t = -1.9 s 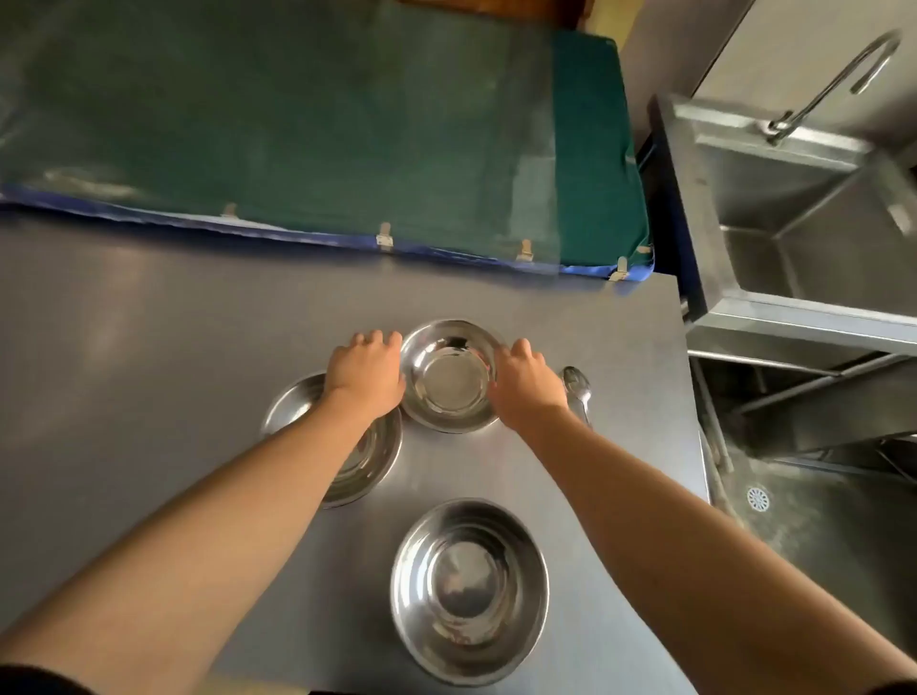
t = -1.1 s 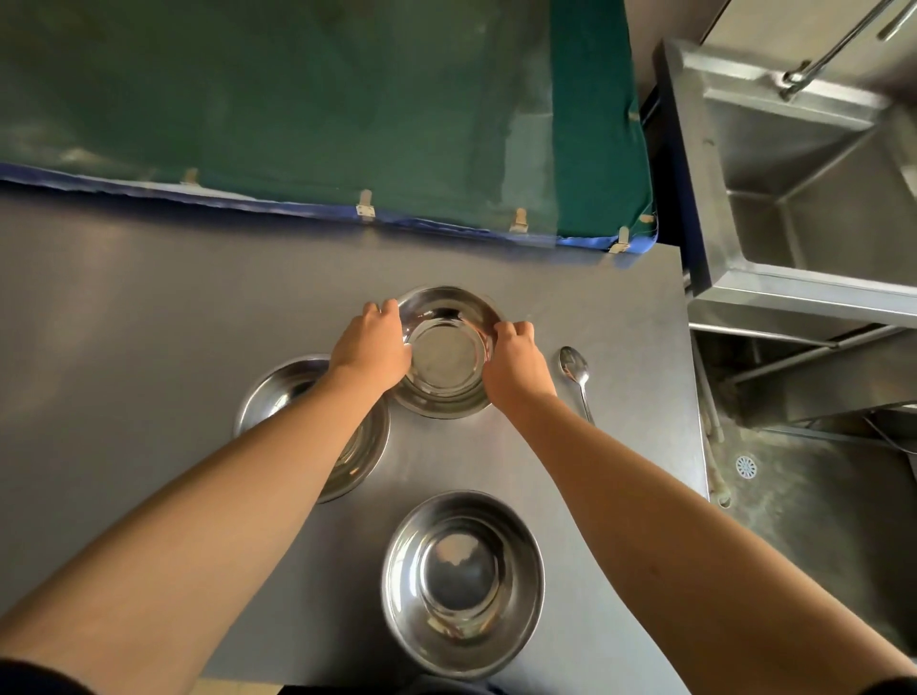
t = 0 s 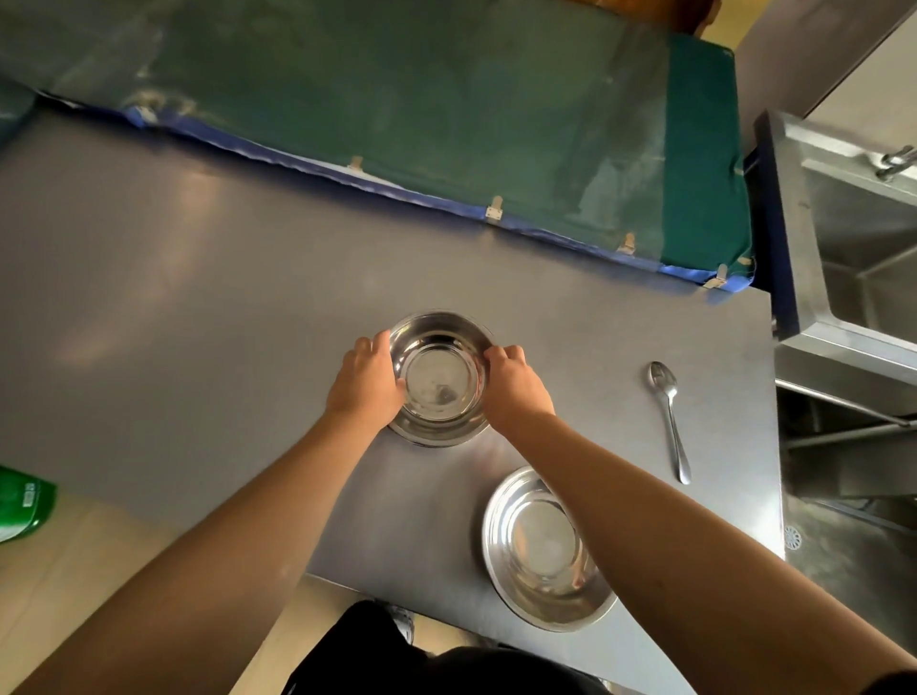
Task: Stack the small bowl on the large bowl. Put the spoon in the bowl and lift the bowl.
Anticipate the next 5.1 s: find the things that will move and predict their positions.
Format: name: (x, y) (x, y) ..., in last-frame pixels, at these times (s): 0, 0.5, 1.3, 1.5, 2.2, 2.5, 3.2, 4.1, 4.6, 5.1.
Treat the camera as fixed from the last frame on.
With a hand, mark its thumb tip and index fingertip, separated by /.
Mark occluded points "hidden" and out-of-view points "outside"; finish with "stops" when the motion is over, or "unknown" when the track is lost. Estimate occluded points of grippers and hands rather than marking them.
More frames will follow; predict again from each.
small steel bowl: (438, 377) (435, 384) (461, 400) (493, 428) (556, 565) (558, 564) (557, 557) (607, 461) (594, 414) (596, 413)
medium steel bowl: (438, 387) (435, 389) (460, 405) (492, 432) hidden hidden hidden hidden hidden hidden
large steel bowl: (552, 547) (552, 547) (552, 547) (552, 547) (552, 547) (552, 547) (553, 554) (599, 462) (588, 420) (591, 418)
left hand: (398, 381)/(387, 339) (378, 385)/(381, 342) (397, 381)/(404, 381) (430, 410)/(433, 405) (509, 561)/(494, 525) (509, 565)/(499, 512) (493, 561)/(502, 550) (555, 466)/(542, 424) (551, 412)/(538, 386) (551, 411)/(550, 390)
right hand: (497, 383)/(488, 361) (494, 388)/(483, 362) (530, 415)/(526, 388) (568, 437)/(564, 410) (635, 594)/(626, 541) (638, 591)/(630, 539) (635, 583)/(627, 540) (702, 491)/(706, 468) (681, 437)/(687, 426) (680, 448)/(673, 446)

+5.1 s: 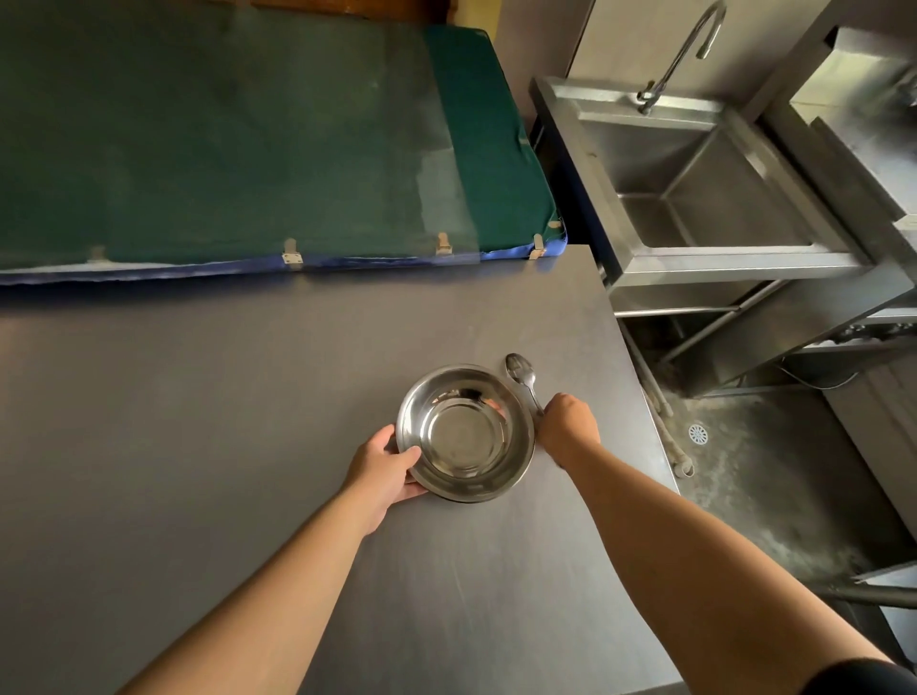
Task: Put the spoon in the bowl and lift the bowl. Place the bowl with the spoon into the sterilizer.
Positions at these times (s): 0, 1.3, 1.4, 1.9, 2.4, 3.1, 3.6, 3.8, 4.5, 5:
small steel bowl: (464, 433) (674, 463) (741, 484) outside hidden hidden hidden hidden hidden hidden
steel spoon: (533, 393) (647, 459) (706, 478) outside outside hidden hidden hidden hidden hidden
left hand: (417, 452)/(411, 428) (596, 455)/(602, 412) (655, 470)/(664, 428) outside unknown
right hand: (556, 429)/(550, 429) (732, 501)/(722, 500) (807, 536)/(801, 524) outside unknown

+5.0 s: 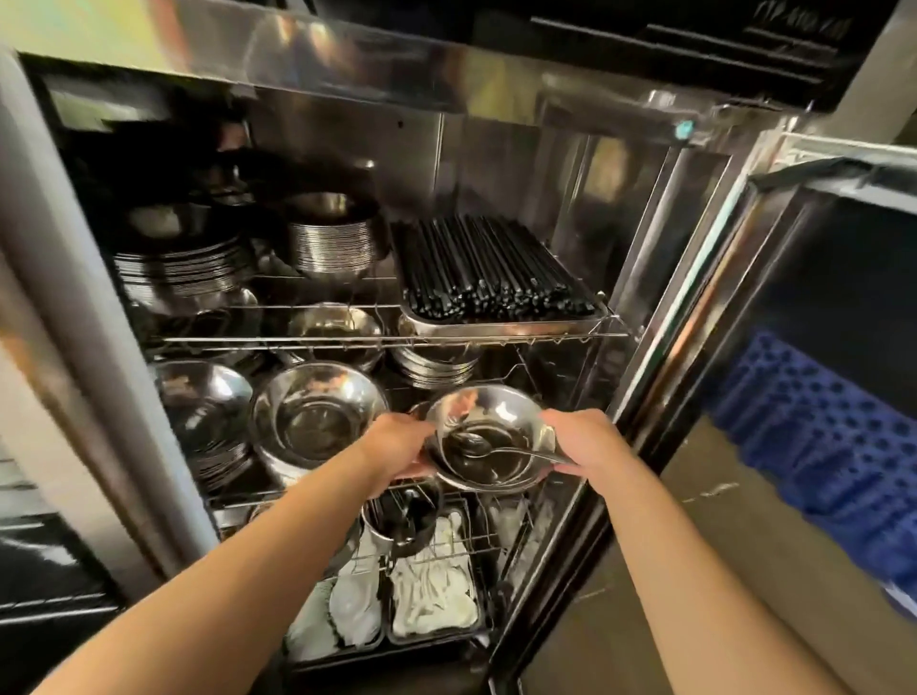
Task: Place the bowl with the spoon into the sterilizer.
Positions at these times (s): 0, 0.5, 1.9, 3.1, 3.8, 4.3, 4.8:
steel spoon: (504, 450) (499, 431) (499, 416) (439, 534) (415, 534) (429, 506) hidden
left hand: (438, 428)/(440, 438) (452, 408)/(443, 410) (410, 540)/(403, 471) (368, 539)/(399, 467) (390, 540)/(399, 469) (409, 527)/(399, 471) (481, 472)/(460, 419)
right hand: (535, 414)/(541, 429) (521, 405)/(531, 421) (516, 435)/(510, 431) (445, 537)/(437, 536) (413, 538)/(414, 533) (438, 505)/(441, 501) (501, 467)/(525, 410)

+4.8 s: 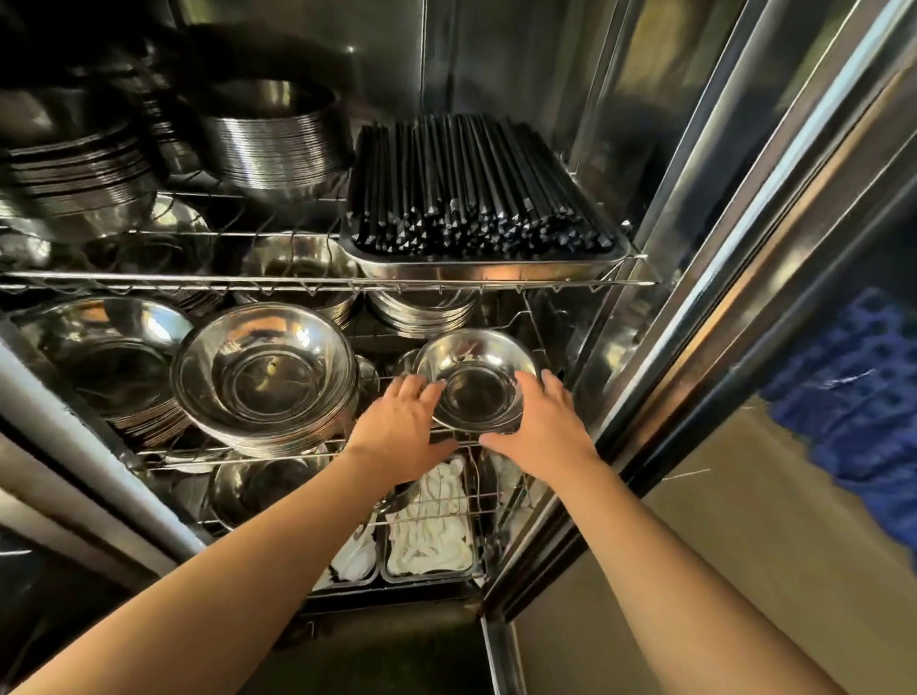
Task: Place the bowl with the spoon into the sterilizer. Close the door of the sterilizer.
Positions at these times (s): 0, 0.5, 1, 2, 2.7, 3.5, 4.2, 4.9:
small steel bowl: (476, 378) (467, 382) (432, 390) (441, 392) stops
steel-framed glass sterilizer door: (781, 502) (781, 502) (781, 502) (781, 502) (781, 502) outside outside (417, 547)
left hand: (458, 441)/(439, 376) (455, 434)/(433, 377) (414, 440)/(403, 391) (466, 402)/(469, 328) unknown
right hand: (482, 437)/(518, 370) (475, 447)/(498, 392) (439, 450)/(466, 400) (529, 461)/(557, 403) unknown

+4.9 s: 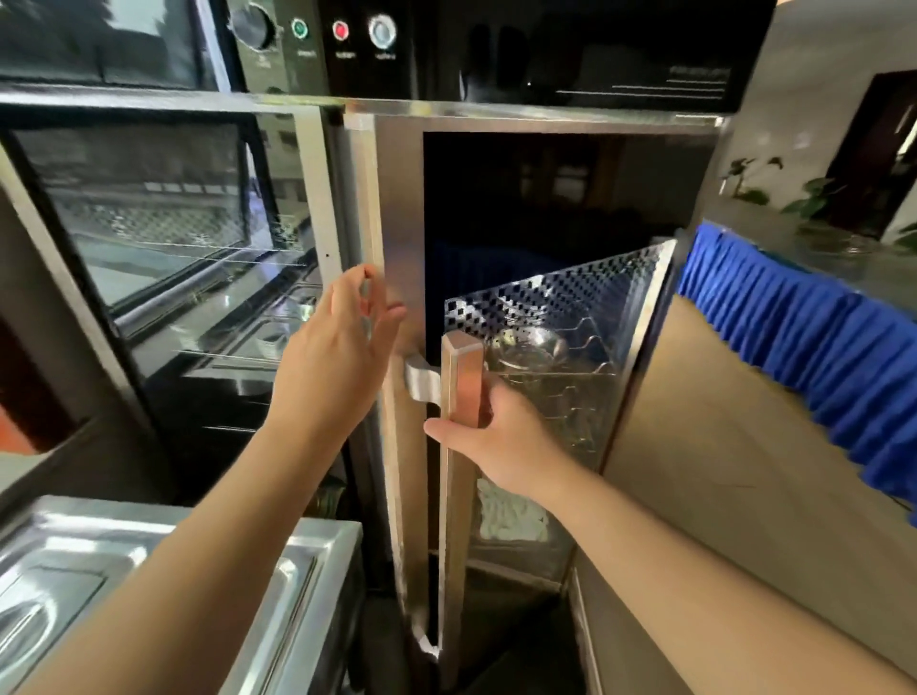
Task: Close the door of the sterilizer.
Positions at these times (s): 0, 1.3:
steel-framed glass sterilizer door: (530, 380) (525, 329)
left hand: (402, 307)/(376, 284) (330, 299)/(313, 254)
right hand: (426, 423)/(441, 411) (348, 303)/(357, 308)

